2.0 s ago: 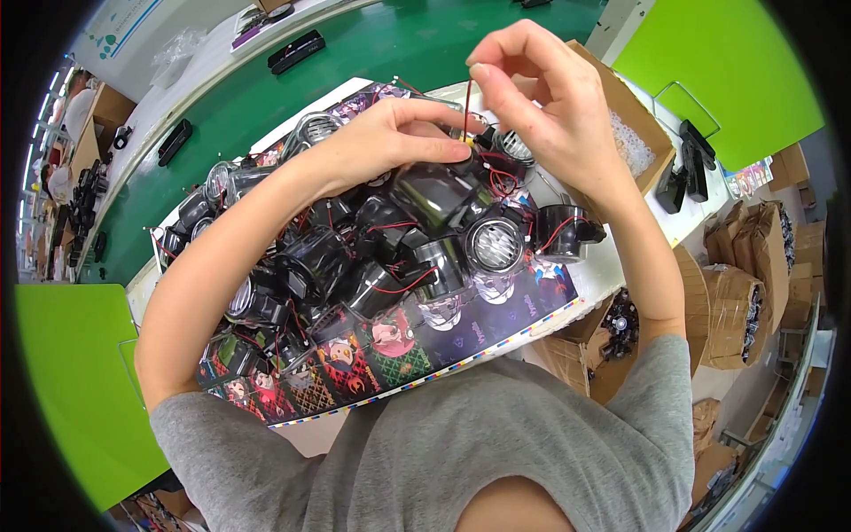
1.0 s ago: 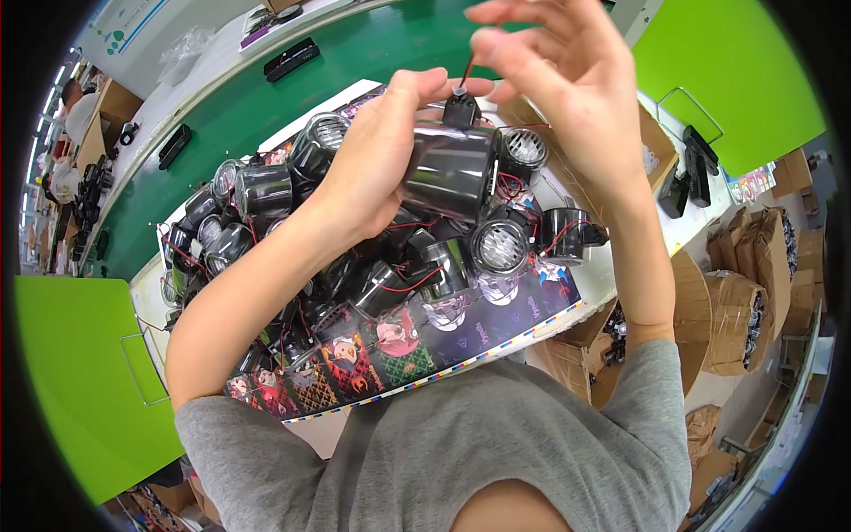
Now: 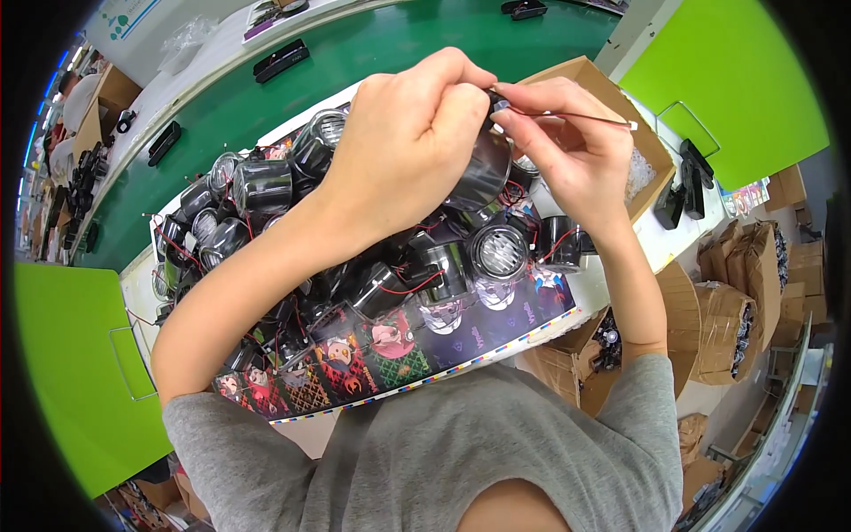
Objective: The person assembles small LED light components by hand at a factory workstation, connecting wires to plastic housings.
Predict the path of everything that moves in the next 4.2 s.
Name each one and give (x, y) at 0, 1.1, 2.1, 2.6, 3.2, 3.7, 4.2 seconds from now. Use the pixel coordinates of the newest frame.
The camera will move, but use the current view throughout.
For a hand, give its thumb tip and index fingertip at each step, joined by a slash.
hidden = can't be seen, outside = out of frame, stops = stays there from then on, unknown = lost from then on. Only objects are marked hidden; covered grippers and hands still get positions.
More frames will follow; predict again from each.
black cylindrical LED lamp with red wire: (479, 166) (468, 192) (442, 200) (425, 190) (418, 175) (442, 114) (311, 86)
left hand: (456, 88)/(476, 88) (476, 119)/(483, 120) (447, 138)/(458, 121) (443, 154)/(469, 109) (434, 153)/(457, 104) (440, 114)/(472, 79) (331, 70)/(333, 59)
right hand: (501, 119)/(502, 96) (491, 139)/(488, 120) (471, 160)/(476, 140) (473, 166)/(484, 144) (466, 185)/(468, 148) (555, 143)/(532, 101) (584, 141)/(579, 126)

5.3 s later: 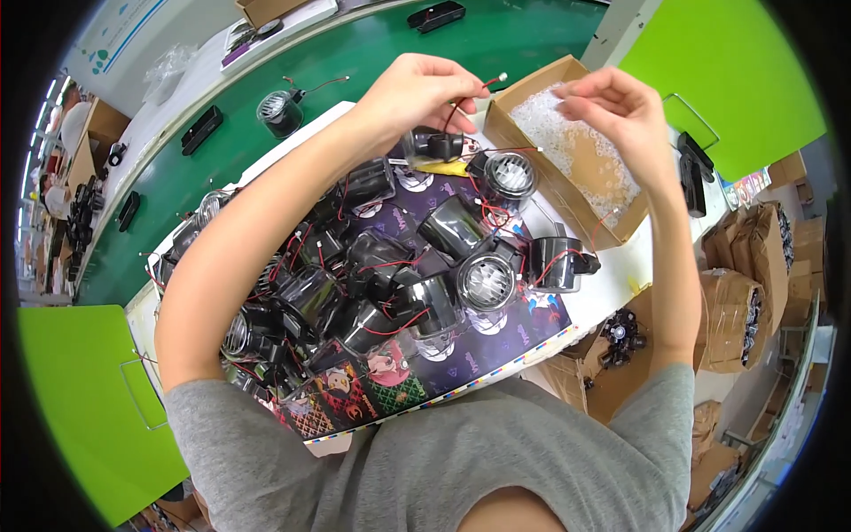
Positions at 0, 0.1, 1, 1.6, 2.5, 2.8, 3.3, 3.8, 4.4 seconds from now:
black cylindrical LED lamp with red wire: (432, 145) (453, 142) (460, 152) (454, 147) (515, 139) (473, 117) (486, 140) (462, 126) (463, 128)
left hand: (478, 84)/(485, 95) (485, 91)/(494, 103) (510, 108)/(511, 109) (497, 89)/(507, 92) (536, 131)/(540, 69) (481, 53)/(518, 57) (507, 92)/(507, 73) (486, 114)/(464, 67) (469, 115)/(477, 65)
right hand: (573, 102)/(573, 95) (549, 97)/(551, 85) (532, 94)/(520, 77) (510, 66)/(507, 49) outside outside outside (500, 76)/(487, 63) (513, 105)/(509, 90)

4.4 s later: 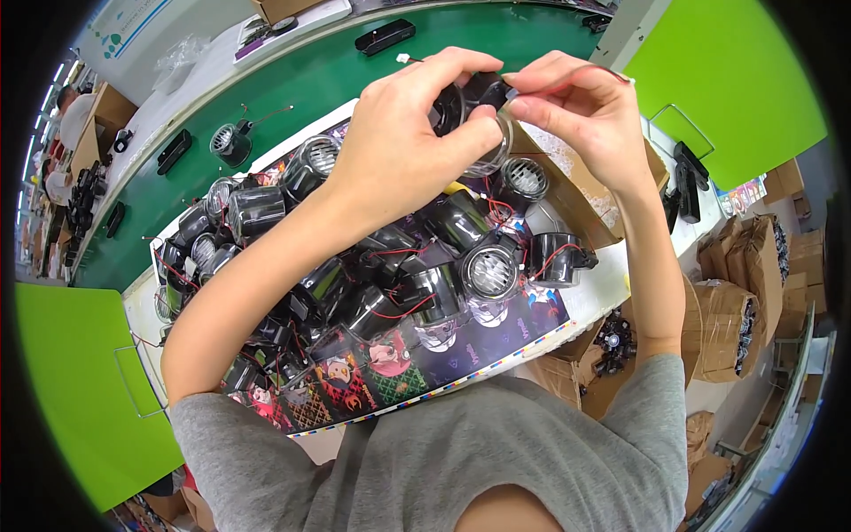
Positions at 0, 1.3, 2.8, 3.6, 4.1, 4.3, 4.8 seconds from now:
black cylindrical LED lamp with red wire: (472, 126) (466, 125) (423, 179) (441, 185) (432, 163) (442, 159) (460, 152)
left hand: (480, 112)/(489, 68) (482, 92)/(489, 65) (425, 88)/(470, 105) (465, 117)/(463, 101) (460, 90)/(465, 103) (484, 100)/(489, 113) (496, 101)/(499, 109)
right hand: (520, 104)/(516, 91) (499, 106)/(513, 92) (565, 125)/(563, 115) (569, 158)/(572, 155) (582, 128)/(579, 122) (582, 135)/(578, 126) (510, 99)/(506, 61)

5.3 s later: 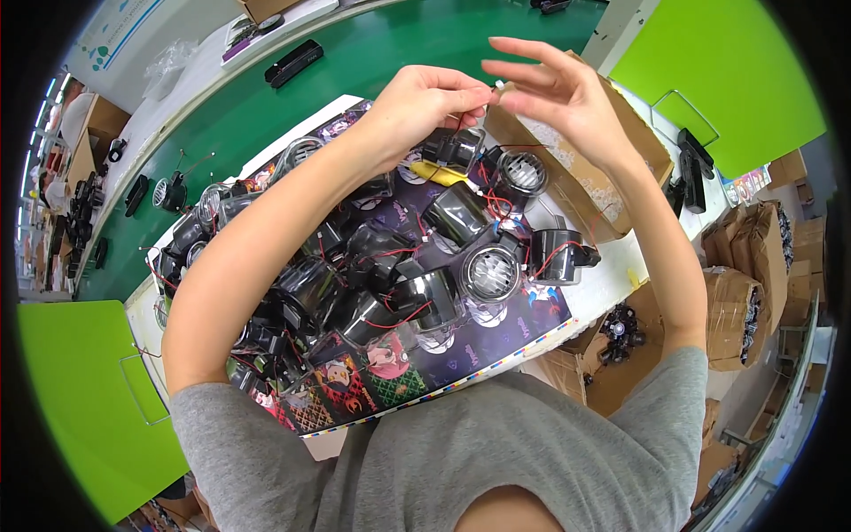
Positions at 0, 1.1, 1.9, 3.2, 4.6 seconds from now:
black cylindrical LED lamp with red wire: (453, 146) (458, 142) (443, 144) (433, 144) (418, 149)
left hand: (487, 93)/(494, 99) (472, 124)/(466, 119) (447, 135)/(439, 112) (458, 141)/(467, 114) (441, 126)/(440, 115)
right hand: (508, 94)/(495, 52) (509, 74)/(516, 65) (465, 117)/(459, 109) (471, 131)/(475, 128) (454, 130)/(461, 126)

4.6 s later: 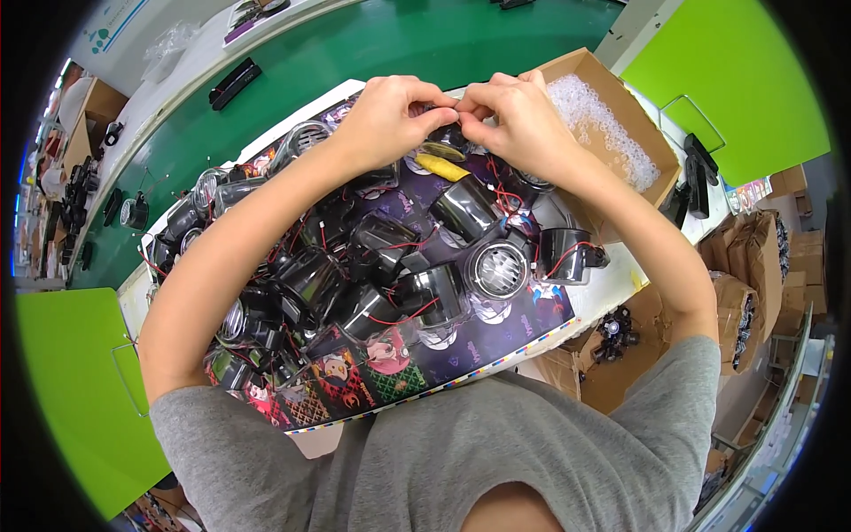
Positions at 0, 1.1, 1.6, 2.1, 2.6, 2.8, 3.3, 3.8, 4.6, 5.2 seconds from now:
black cylindrical LED lamp with red wire: (445, 138) (457, 141) (435, 101) (229, 74) stops
black cylindrical LED lamp with red wire: (376, 177) (376, 177) (376, 177) (376, 177) (374, 160) (377, 161) (388, 163) (407, 161) (402, 163) (391, 162)
left hand: (450, 117)/(450, 105) (452, 147)/(457, 128) (421, 73)/(412, 54) (393, 107)/(373, 96) (426, 101)/(421, 101) (445, 83)/(438, 91) (463, 82)/(465, 91) (481, 80)/(485, 90) (478, 78)/(482, 91) (456, 63)/(473, 71)
right hand: (464, 121)/(472, 117) (473, 116)/(478, 109) (524, 107)/(499, 71) (577, 144)/(585, 141) (565, 133)/(569, 133) (569, 138)/(569, 135) (577, 118)/(579, 115) (508, 95)/(510, 87) (498, 92)/(492, 78) (483, 80)/(480, 70)

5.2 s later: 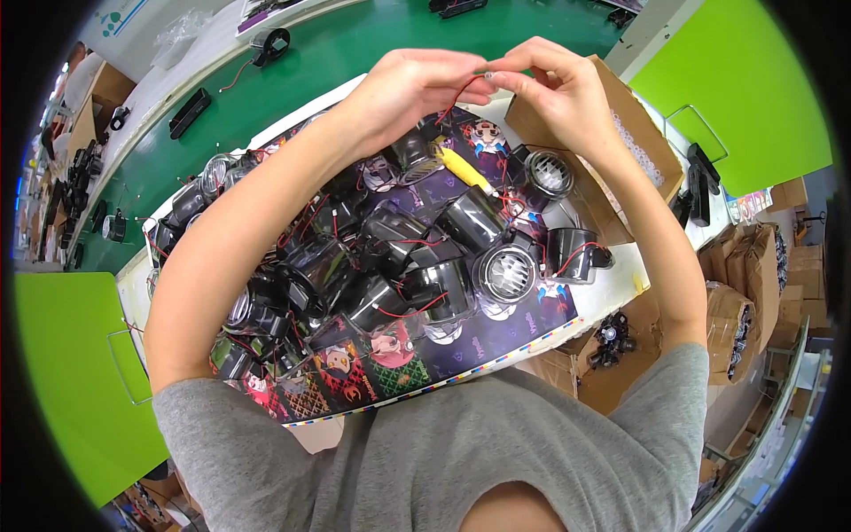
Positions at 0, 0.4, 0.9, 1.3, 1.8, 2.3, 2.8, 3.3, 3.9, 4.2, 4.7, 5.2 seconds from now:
black cylindrical LED lamp with red wire: (412, 150) (415, 145) (419, 157) (405, 139) (369, 113) (357, 82) (433, 160) (438, 169) (440, 162) (429, 168) stops
yellow-handled tool: (461, 166) (461, 166) (461, 166) (461, 166) (461, 166) (484, 183) (527, 108) (672, 204) (680, 192) (680, 192) hidden hidden
left hand: (474, 61)/(489, 70) (462, 71)/(471, 75) (478, 113)/(480, 100) (386, 63)/(399, 78) (354, 25)/(371, 34) outside (471, 65)/(476, 84) (503, 101)/(505, 118) (491, 96)/(496, 103) (481, 94)/(492, 103) (476, 98)/(480, 106) (473, 85)/(487, 98)
right hand: (498, 79)/(496, 70) (502, 65)/(497, 54) (515, 114)/(507, 83) (464, 117)/(457, 110) (427, 149)/(424, 143) (449, 156)/(448, 149) (526, 73)/(530, 67) (682, 180)/(679, 182) (557, 120)/(562, 98) (496, 104)/(510, 34) (498, 103)/(479, 53) (500, 97)/(497, 84)

